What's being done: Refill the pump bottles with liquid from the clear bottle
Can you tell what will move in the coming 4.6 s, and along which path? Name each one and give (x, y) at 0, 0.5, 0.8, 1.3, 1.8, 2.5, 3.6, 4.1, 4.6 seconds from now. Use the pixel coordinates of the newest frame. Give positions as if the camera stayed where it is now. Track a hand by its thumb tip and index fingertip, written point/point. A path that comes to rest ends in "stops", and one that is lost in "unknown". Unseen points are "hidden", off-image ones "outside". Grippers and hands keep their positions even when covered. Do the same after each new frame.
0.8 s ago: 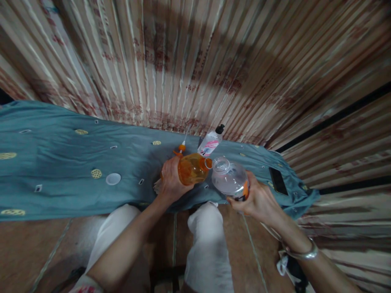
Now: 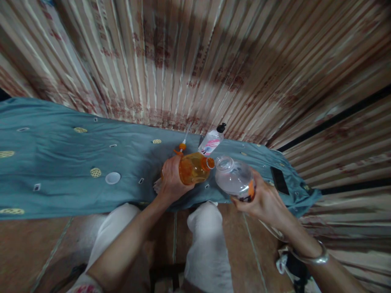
large clear bottle with orange label: (238, 181) (239, 182) (241, 184) (245, 187) (249, 189) (254, 189) (253, 188) (255, 190) (257, 191)
right hand: (234, 195)/(241, 167) (238, 196)/(246, 168) (240, 199)/(244, 171) (242, 201)/(244, 171) (249, 204)/(246, 174) (252, 205)/(249, 173) (253, 204)/(250, 177) (254, 205)/(252, 176) (255, 207)/(254, 180)

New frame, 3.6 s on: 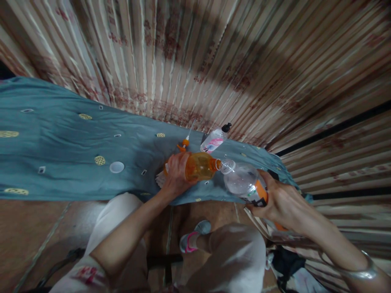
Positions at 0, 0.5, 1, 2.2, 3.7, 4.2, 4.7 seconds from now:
right hand: (251, 202)/(251, 176) (252, 203)/(253, 175) (253, 205)/(254, 179) stops

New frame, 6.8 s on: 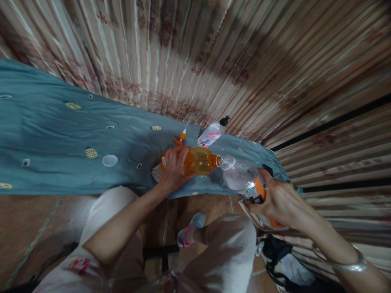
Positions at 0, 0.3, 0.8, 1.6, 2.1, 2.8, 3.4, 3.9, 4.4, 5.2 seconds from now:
large clear bottle with orange label: (250, 184) (252, 187) (253, 190) (255, 192) (255, 192) (255, 190) stops
left hand: (194, 170)/(189, 148) (193, 171)/(192, 150) (195, 173)/(194, 152) stops
right hand: (247, 198)/(250, 174) (247, 200)/(252, 177) (250, 204)/(253, 180) (253, 205)/(255, 183) (254, 207)/(256, 185) (254, 205)/(256, 182) (253, 200)/(255, 179) stops

